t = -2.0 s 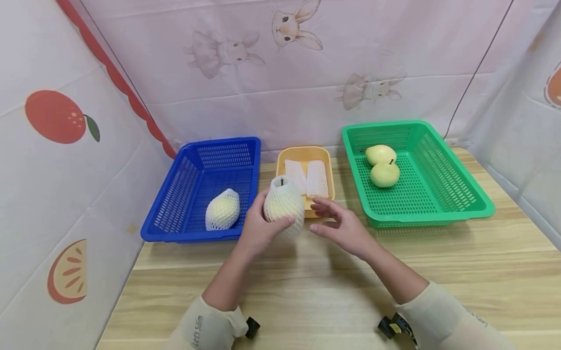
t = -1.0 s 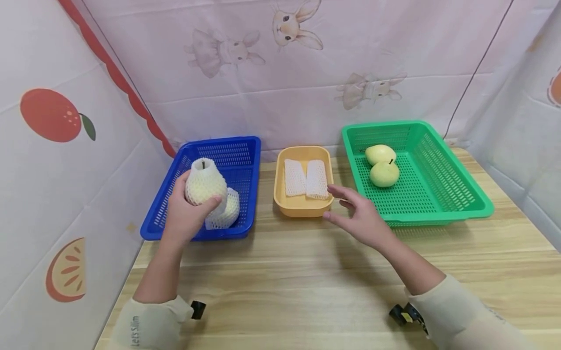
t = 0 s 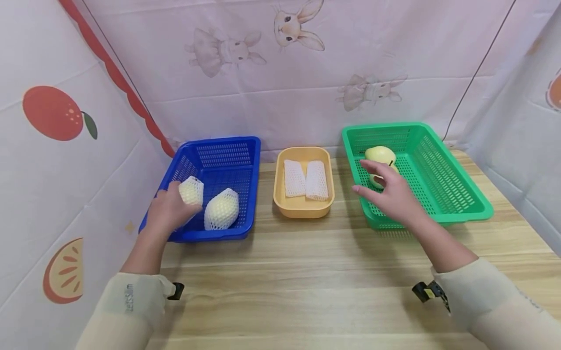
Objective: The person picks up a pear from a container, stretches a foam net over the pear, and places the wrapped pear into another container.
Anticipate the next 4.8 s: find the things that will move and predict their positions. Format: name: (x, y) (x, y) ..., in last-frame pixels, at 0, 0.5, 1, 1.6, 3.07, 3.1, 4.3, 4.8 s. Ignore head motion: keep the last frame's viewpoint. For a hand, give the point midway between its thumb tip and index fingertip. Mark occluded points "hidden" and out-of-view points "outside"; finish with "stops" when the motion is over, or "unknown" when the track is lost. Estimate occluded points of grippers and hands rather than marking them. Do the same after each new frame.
pear wrapped in white foam net: (188, 195) (193, 206) (194, 208) (194, 211) stops
yellow pear: (382, 176) (382, 176) (382, 176) (383, 175) (382, 177) (382, 177) (370, 168) (347, 180)
left hand: (187, 195) (191, 200) (194, 207) (193, 207) (230, 189) (231, 189) (296, 192) (298, 189)
right hand: (352, 174) (359, 165) (378, 152) (381, 163) (374, 174) (373, 174) (363, 165) (340, 174)

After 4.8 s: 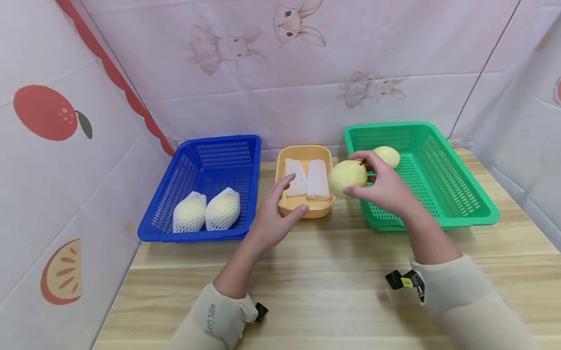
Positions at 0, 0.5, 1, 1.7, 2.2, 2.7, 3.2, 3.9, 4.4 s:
yellow pear: (348, 179) (328, 187) (322, 196) (321, 202) (317, 207) (312, 216) (310, 221) (312, 233) (312, 238)
left hand: (298, 189) (299, 190) (301, 192) (303, 198) (305, 200) (308, 206) (304, 209) (304, 226) (306, 233)
right hand: (342, 174) (323, 180) (319, 187) (318, 195) (312, 202) (306, 211) (304, 217) (304, 232) (307, 240)

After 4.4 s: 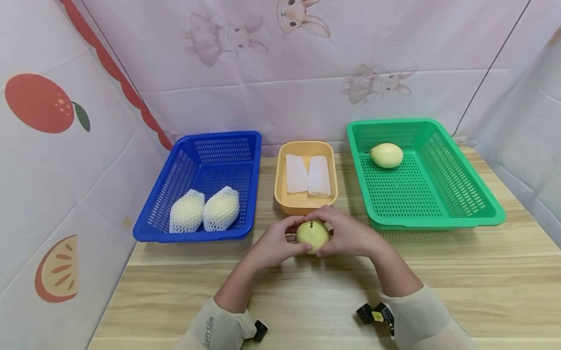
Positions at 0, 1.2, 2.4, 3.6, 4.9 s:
white foam net sleeve: (319, 175) (319, 175) (319, 175) (309, 169) (308, 199)
left hand: (307, 232) (308, 237) (310, 239) (308, 239) (298, 204)
right hand: (307, 239) (307, 243) (310, 197) (311, 191) (315, 193)

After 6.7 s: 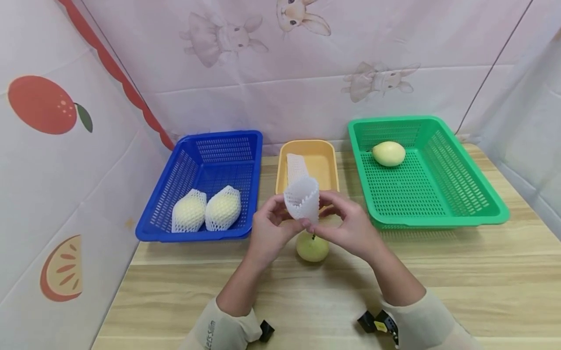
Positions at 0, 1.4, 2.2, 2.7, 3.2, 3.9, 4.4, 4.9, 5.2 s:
white foam net sleeve: (302, 201) (319, 208) (318, 218) (318, 221) (313, 224) (312, 228) (313, 233) stops
left hand: (298, 209) (309, 215) (313, 220) (313, 225) (312, 230) (309, 237) (310, 241) stops
right hand: (305, 211) (312, 217) (312, 224) (310, 226) (308, 227) (311, 232) (311, 236) (314, 243) (314, 244)

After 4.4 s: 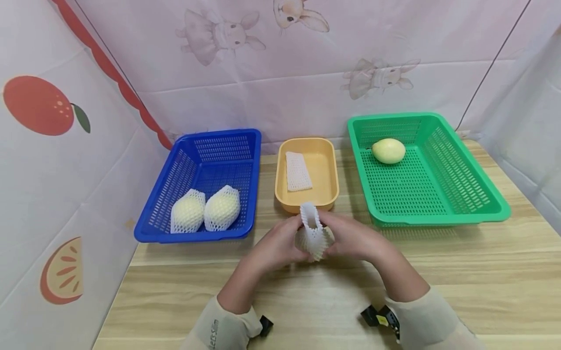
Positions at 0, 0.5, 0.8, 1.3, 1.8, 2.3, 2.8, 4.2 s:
yellow pear: (315, 243) (313, 243) (313, 243) (313, 244) (312, 244) (311, 243) (311, 244) (312, 227)
left hand: (309, 240) (309, 242) (308, 243) (306, 247) (305, 247) (308, 246) (306, 247) (310, 227)

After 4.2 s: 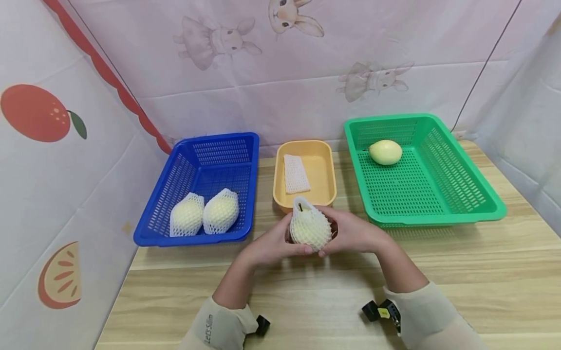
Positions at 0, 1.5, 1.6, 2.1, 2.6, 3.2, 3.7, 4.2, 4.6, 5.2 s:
yellow pear: (310, 228) (307, 217) (307, 216) (306, 212) (304, 209) (274, 191) (222, 170) (208, 166) (213, 167) (216, 181)
white foam net sleeve: (309, 226) (306, 215) (306, 214) (305, 210) (303, 207) (274, 189) (223, 168) (210, 164) (216, 165) (219, 180)
left hand: (308, 228) (300, 213) (300, 212) (293, 206) (300, 205) (272, 187) (223, 166) (205, 164) (209, 166) (212, 178)
right hand: (308, 231) (305, 219) (305, 217) (305, 212) (302, 210) (302, 204) (305, 207) (309, 208) (315, 209) (315, 213)

